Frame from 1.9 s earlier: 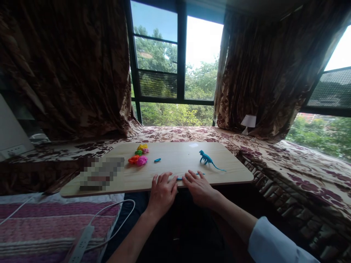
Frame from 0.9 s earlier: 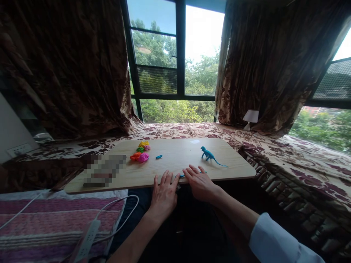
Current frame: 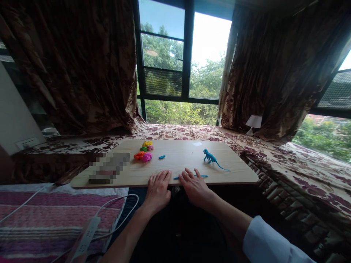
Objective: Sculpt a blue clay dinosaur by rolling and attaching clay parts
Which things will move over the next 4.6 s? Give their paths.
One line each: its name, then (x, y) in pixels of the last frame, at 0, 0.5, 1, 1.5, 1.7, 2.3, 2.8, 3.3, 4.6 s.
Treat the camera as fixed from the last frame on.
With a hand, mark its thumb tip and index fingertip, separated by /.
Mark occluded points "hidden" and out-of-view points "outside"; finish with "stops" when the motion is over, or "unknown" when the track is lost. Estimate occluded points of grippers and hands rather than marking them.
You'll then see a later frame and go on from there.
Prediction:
left hand: (167, 189)/(173, 173) (170, 180)/(175, 178) (169, 180)/(174, 175) (175, 177)/(177, 175) (175, 175)/(177, 175) (172, 174)/(175, 175) (190, 186)/(193, 176) (185, 187)/(191, 176) (188, 186)/(195, 175)
right hand: (188, 191)/(180, 177) (190, 193)/(179, 179) (187, 191)/(178, 178) (198, 171)/(188, 166) (202, 170)/(197, 169) (203, 173)/(200, 175) (200, 187)/(191, 176) (202, 189)/(193, 176) (202, 186)/(194, 176)

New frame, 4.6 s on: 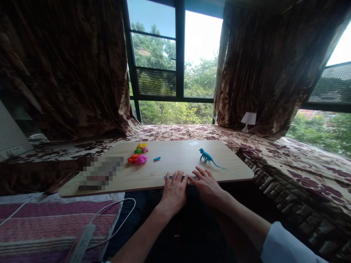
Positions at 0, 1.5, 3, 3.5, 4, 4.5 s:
long blue clay strand: (188, 176) (192, 180) (187, 175) (185, 166) (186, 198) (186, 201)
left hand: (183, 187)/(190, 175) (185, 191)/(192, 178) (170, 176)/(172, 176) (165, 169)/(165, 163) (178, 180)/(177, 171) (185, 186)/(185, 182)
right hand: (197, 186)/(189, 176) (201, 190)/(194, 178) (205, 175)/(204, 177) (209, 165)/(206, 163) (201, 176)/(196, 171) (193, 185)/(189, 182)

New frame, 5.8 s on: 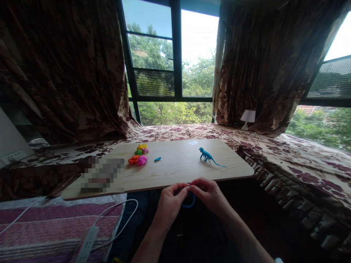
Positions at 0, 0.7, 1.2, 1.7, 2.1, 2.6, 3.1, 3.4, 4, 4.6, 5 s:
long blue clay strand: (189, 205) (189, 202) (193, 205) (196, 203) (195, 205) (196, 207) (196, 207) (196, 206) (194, 202) (193, 198) (195, 197)

